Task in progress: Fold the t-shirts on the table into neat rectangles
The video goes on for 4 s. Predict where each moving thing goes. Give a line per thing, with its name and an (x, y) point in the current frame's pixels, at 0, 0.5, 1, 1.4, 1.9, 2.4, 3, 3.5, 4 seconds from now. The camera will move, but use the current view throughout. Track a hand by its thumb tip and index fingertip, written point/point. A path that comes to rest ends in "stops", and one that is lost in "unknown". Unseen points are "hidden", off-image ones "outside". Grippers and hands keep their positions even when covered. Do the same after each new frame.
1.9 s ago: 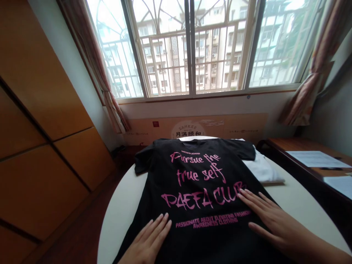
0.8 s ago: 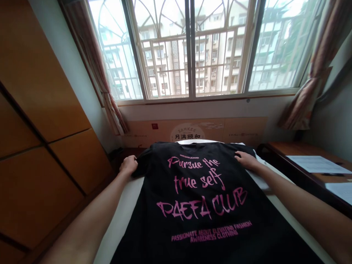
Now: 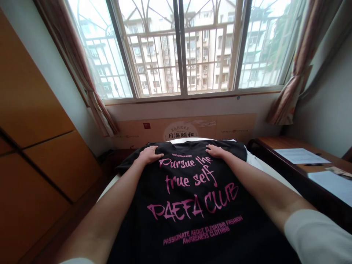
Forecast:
left hand: (164, 154)/(158, 146) (164, 157)/(156, 147) (183, 169)/(177, 158) stops
right hand: (205, 149)/(205, 146) (208, 149)/(211, 144) (200, 152)/(204, 145) (197, 156)/(199, 150) (240, 150)/(247, 150) (241, 142)/(242, 141) (233, 155)/(238, 154) (235, 146)/(236, 144) (207, 146)/(206, 128)

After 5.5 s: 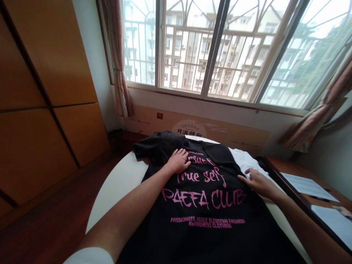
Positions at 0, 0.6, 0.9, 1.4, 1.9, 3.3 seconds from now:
black t-shirt with pink lettering: (200, 191) (201, 190) (200, 190) (201, 191) (197, 191) (193, 190)
left hand: (191, 161)/(189, 153) (191, 161)/(189, 152) (191, 161)/(189, 153) (191, 162)/(189, 153) (191, 162)/(189, 153) (211, 155)/(211, 159)
right hand: (238, 175)/(243, 174) (250, 192)/(250, 192) (250, 202)/(255, 202) (268, 222)/(263, 214) (244, 246)/(237, 234) (252, 251)/(234, 215)

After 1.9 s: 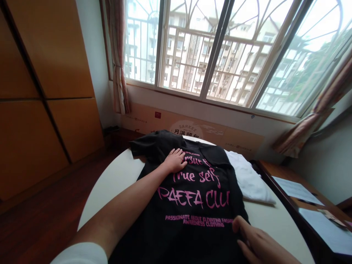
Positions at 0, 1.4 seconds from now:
left hand: (188, 163)/(186, 154) (208, 157)/(207, 160)
right hand: (235, 246)/(229, 234) (244, 251)/(227, 215)

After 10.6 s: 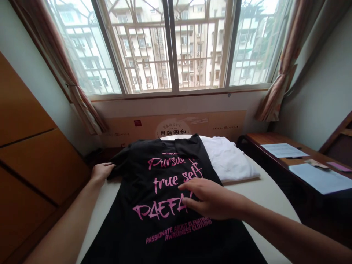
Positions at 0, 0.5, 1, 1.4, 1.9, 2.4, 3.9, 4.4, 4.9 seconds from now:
black t-shirt with pink lettering: hidden (170, 199) (167, 201) (168, 200) (182, 197) (198, 200) (195, 196) stops
right hand: (183, 204)/(177, 192) (182, 197)/(178, 186) (182, 198)/(177, 186) (182, 197)/(177, 186) (183, 196)/(179, 186) (185, 197)/(183, 189) (198, 140)/(197, 142) unknown

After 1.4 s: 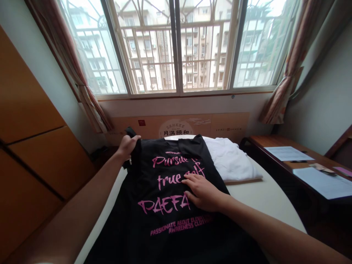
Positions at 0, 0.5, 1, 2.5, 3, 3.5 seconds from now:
black t-shirt with pink lettering: (172, 196) (185, 194) (200, 198) (197, 194) stops
left hand: (141, 137)/(138, 141) (183, 131)/(182, 133) (202, 134)/(201, 137) unknown
right hand: (185, 193)/(181, 183) (186, 193)/(182, 183) (188, 194)/(186, 186) (201, 139)/(200, 142) unknown

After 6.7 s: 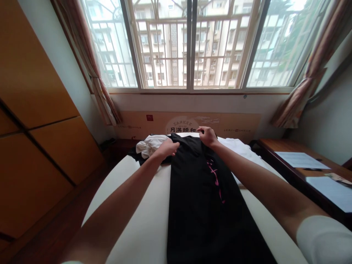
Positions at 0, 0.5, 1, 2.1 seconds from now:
left hand: (179, 146)/(178, 147) (174, 137)/(171, 135) (182, 141)/(172, 141) (208, 141)/(212, 143)
right hand: (201, 133)/(196, 131) (198, 140)/(202, 140) (206, 128)/(209, 134) (209, 137)/(208, 134)

